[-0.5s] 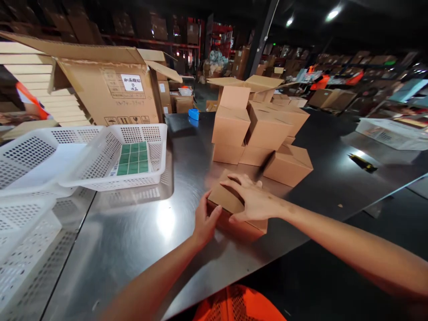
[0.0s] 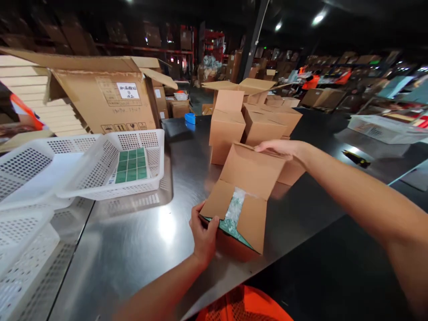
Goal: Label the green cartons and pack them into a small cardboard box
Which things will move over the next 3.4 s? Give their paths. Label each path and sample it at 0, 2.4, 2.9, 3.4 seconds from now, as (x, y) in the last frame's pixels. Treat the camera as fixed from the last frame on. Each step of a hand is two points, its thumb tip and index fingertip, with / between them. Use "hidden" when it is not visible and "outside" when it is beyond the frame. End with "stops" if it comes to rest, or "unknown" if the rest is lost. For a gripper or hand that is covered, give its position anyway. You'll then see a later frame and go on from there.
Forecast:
small cardboard box: (239, 207) hidden (209, 183) (197, 178)

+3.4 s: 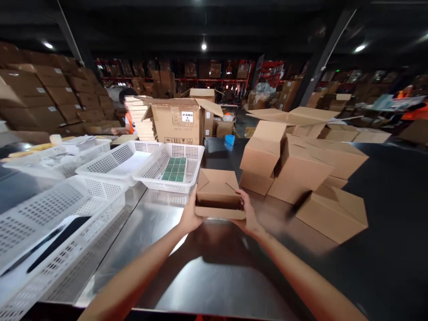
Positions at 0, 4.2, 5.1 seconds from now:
small cardboard box: (219, 193) (226, 160) (226, 160)
small cardboard box: (332, 214) (316, 295) (283, 265)
left hand: (211, 213)/(197, 185) (288, 228)/(278, 245) (256, 249)/(253, 229)

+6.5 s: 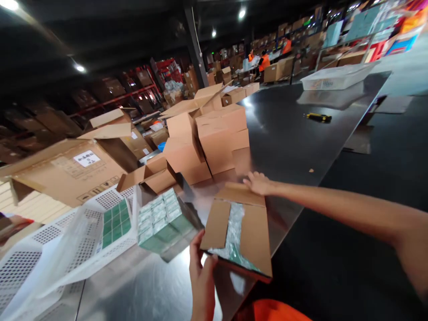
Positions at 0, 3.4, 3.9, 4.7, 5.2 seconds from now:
small cardboard box: (237, 232) (238, 205) (228, 185) (203, 176) (222, 143)
block of wrapped green cartons: (233, 236) (242, 216) hidden hidden (213, 192)
right hand: (245, 181)/(245, 180) (268, 195)/(290, 236) (266, 194)/(254, 193) (234, 204)/(228, 155) (236, 160)/(240, 131)

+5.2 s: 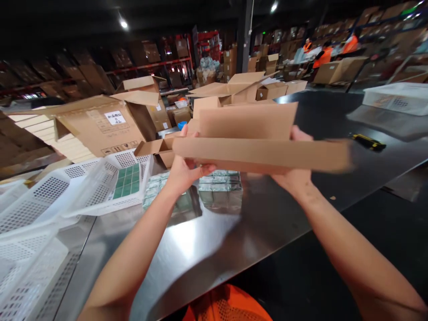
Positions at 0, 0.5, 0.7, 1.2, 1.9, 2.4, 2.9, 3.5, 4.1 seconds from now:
small cardboard box: (246, 138) (312, 160) stops
clear plastic wrappers: hidden hidden hidden hidden (260, 193) (257, 198) (253, 191) (249, 182) (235, 164)
left hand: (215, 168)/(186, 124) (180, 220)/(180, 199) (198, 233)/(200, 217) (203, 243)/(207, 244) (202, 239)/(207, 242) (244, 227)/(248, 214) (240, 228)/(243, 212) (240, 235)/(245, 220) (240, 233)/(245, 221)
right hand: (256, 161)/(271, 132) (330, 149)/(334, 148) (288, 166)/(306, 149) (228, 184)/(232, 187) (230, 174)/(233, 170) (230, 178)/(232, 183) unknown

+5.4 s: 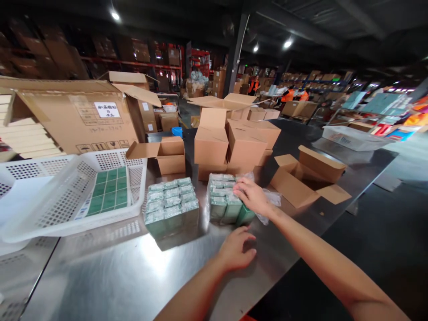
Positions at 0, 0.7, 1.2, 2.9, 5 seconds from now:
clear plastic wrappers: (267, 201) (267, 184) (247, 180) (154, 315) (138, 295)
left hand: (255, 253)/(257, 240) (255, 253)/(256, 239) (254, 250)/(258, 241) (166, 277)/(174, 275) (137, 257)/(138, 262)
right hand: (234, 189)/(234, 193) (227, 182)/(227, 173) (239, 162)/(236, 162) unknown

